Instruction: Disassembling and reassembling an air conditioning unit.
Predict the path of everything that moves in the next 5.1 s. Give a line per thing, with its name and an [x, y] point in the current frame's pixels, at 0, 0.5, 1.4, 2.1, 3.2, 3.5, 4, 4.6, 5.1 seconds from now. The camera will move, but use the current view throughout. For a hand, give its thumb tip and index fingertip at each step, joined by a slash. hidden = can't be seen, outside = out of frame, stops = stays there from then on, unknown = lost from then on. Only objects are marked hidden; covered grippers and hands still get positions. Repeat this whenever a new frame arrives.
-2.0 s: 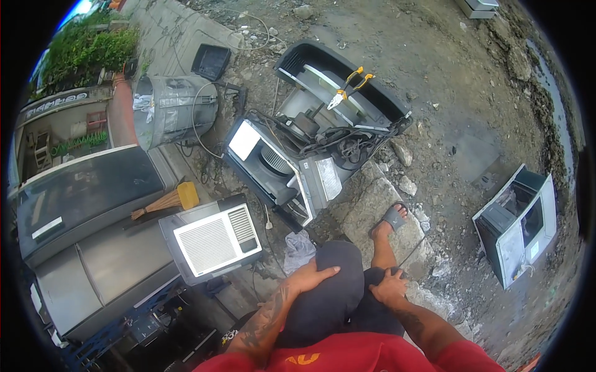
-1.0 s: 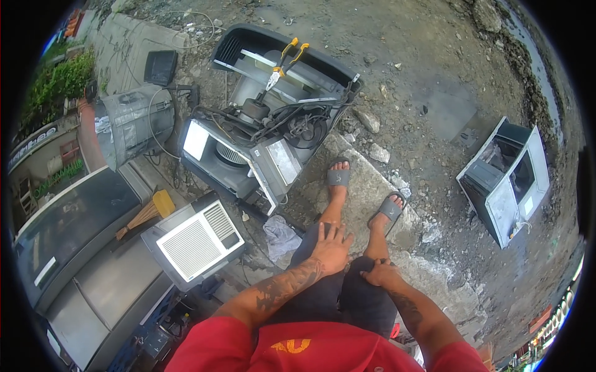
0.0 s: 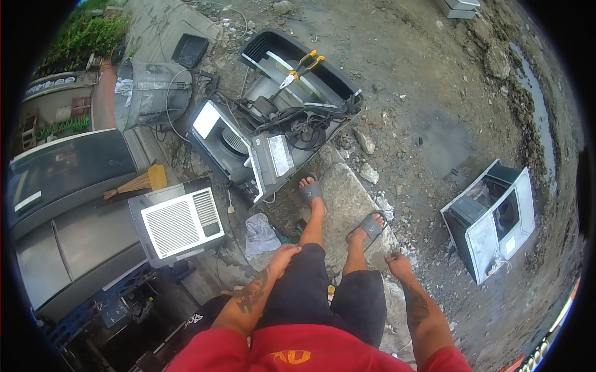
yellow-handled pliers: [300, 71] [300, 71] [304, 89] [285, 241] [282, 245] stops
white air conditioner front grille: [182, 222] [182, 222] [182, 222] [182, 222] [182, 222] [182, 222] [181, 223] [179, 222] [207, 223]
gray metal cover panel with cutout: [166, 195] [166, 195] [166, 195] [166, 195] [166, 195] [166, 195] [167, 217] [186, 213] [198, 211]
left hand: [301, 254]/[297, 247] [289, 280]/[288, 280] [356, 299]/[365, 301] [364, 288]/[361, 287] [231, 288]/[231, 287] [176, 267]/[174, 266] [165, 232]/[154, 235] [163, 239]/[159, 237] [191, 249]/[187, 246]
right hand: [385, 257]/[393, 255] [356, 105]/[354, 93] [324, 99]/[319, 85] [297, 240]/[293, 225] [290, 200]/[301, 193] [218, 205]/[216, 200] [141, 227]/[135, 224] [149, 227]/[150, 226] [148, 225]/[149, 224]

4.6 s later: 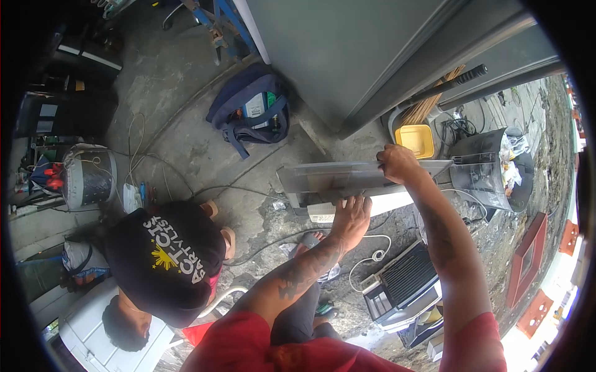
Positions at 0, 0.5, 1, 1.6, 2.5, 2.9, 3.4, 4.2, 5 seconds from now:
white air conditioner front grille: [363, 206] [365, 272] [339, 223] [341, 163] stops
gray metal cover panel with cutout: [354, 177] [375, 250] [462, 330] outside outside outside outside [436, 336] [424, 303]
left hand: [363, 214]/[366, 198] [352, 285]/[355, 278] [319, 230]/[330, 220] [347, 143]/[356, 133] outside outside outside [387, 339]/[390, 327] [375, 316]/[373, 306]
right hand: [383, 168]/[381, 161] [416, 260]/[415, 254] outside/[499, 369] unknown

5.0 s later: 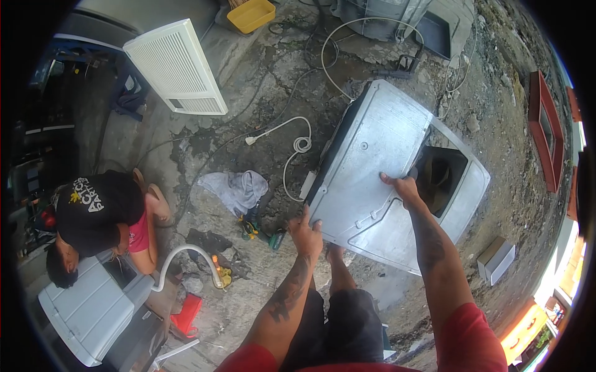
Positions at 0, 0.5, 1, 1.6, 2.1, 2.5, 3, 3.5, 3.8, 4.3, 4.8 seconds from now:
left hand: [319, 224]/[304, 207] [318, 224]/[305, 214] [311, 224]/[301, 215] [300, 222]/[290, 213] [303, 222]/[294, 212] [300, 220]/[292, 212] [297, 218]/[290, 214] [322, 211]/[304, 199] [370, 128]/[341, 112] [371, 110]/[361, 93] [366, 111]/[360, 92]
right hand: [381, 176]/[391, 178] [382, 178]/[403, 179] [393, 208]/[407, 202] [387, 207]/[400, 203] [390, 208]/[402, 204] [387, 208]/[400, 204] [393, 193]/[409, 190] [400, 132]/[412, 143] [398, 136]/[412, 144] [394, 138]/[410, 148] [394, 141]/[411, 148]

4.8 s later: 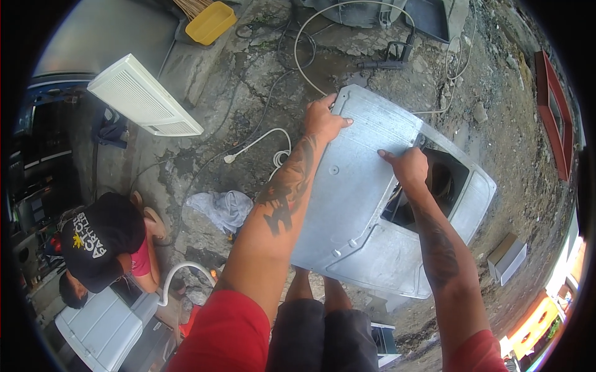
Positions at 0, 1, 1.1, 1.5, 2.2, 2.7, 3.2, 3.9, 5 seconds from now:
gray metal cover panel with cutout: [382, 193] [366, 218] stops
green cordless drill: [247, 253] [247, 253] [247, 253] [247, 250] [233, 299] [305, 317] [314, 317] [316, 316] [306, 358]
left hand: [346, 121]/[337, 98] [258, 319]/[254, 318] [271, 317]/[267, 314] [289, 336]/[287, 331] [292, 340]/[293, 335] [303, 263]/[299, 260] [306, 256]/[305, 253] [297, 265]/[298, 263] [275, 272]/[277, 273]
right hand: [381, 156]/[404, 162] [287, 284]/[291, 281] [291, 288]/[296, 283] [263, 252]/[267, 239] [250, 307]/[260, 302] [300, 322]/[305, 318] [302, 324]/[307, 319] [304, 322]/[309, 317] [298, 356]/[303, 354]

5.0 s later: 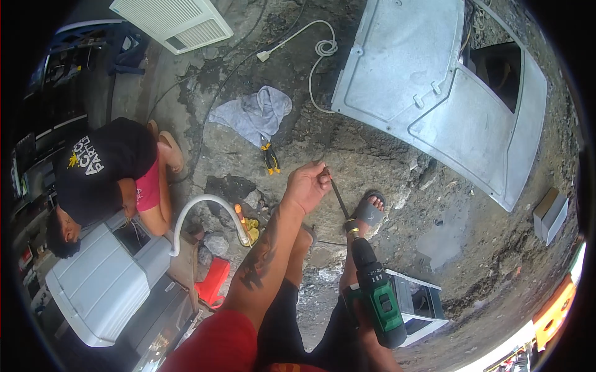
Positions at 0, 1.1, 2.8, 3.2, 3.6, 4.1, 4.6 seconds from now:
gray metal cover panel with cutout: [442, 88] [442, 88] [437, 66] [435, 57] [429, 30] stops
green cordless drill: [378, 298] [459, 336] [376, 249] [322, 252] [277, 237] [316, 199] [327, 131]
left hand: [323, 164]/[326, 166] [344, 155]/[352, 156] [349, 106]/[339, 113] [343, 102]/[338, 112] [314, 140]/[321, 174] [272, 185]/[281, 186] [288, 165]/[295, 169]
right hand: [358, 302]/[365, 298] [421, 329]/[426, 316] [371, 260]/[382, 253] [340, 271]/[359, 244] [310, 262]/[330, 237] [324, 244]/[353, 235] [349, 217]/[372, 224]

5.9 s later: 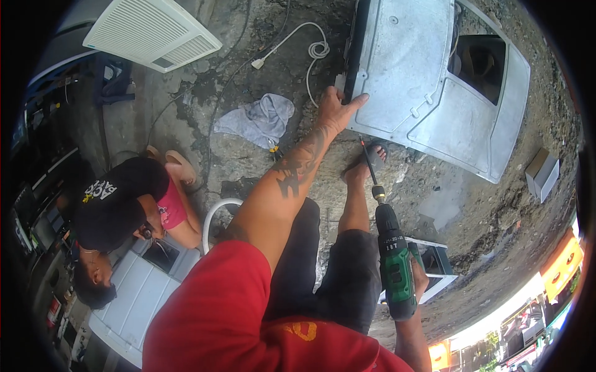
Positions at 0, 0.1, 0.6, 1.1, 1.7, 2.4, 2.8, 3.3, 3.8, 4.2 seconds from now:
gray metal cover panel with cutout: [436, 79] [434, 85] [433, 110] [435, 105] [439, 101] [443, 88] [436, 76] stops
green cordless drill: [396, 265] [384, 269] [369, 269] [371, 258] [376, 251] [390, 222] [383, 214] [443, 248] [445, 251] [452, 247]
left hand: [364, 97]/[341, 101] [377, 94]/[352, 92] [385, 82]/[360, 77] [385, 86]/[355, 77] [384, 88]/[356, 79] [389, 88]/[360, 86] [309, 91]/[317, 96] [342, 111]/[350, 115] [343, 103]/[353, 113] [354, 104]/[353, 114]
right hand: [390, 271]/[400, 250] [380, 272]/[390, 253] [361, 269]/[372, 253] [364, 256]/[368, 252] [363, 251]/[372, 245] [378, 237]/[397, 214] [391, 231]/[400, 206] [449, 250]/[452, 217] [450, 260]/[454, 229] [453, 264]/[455, 228]

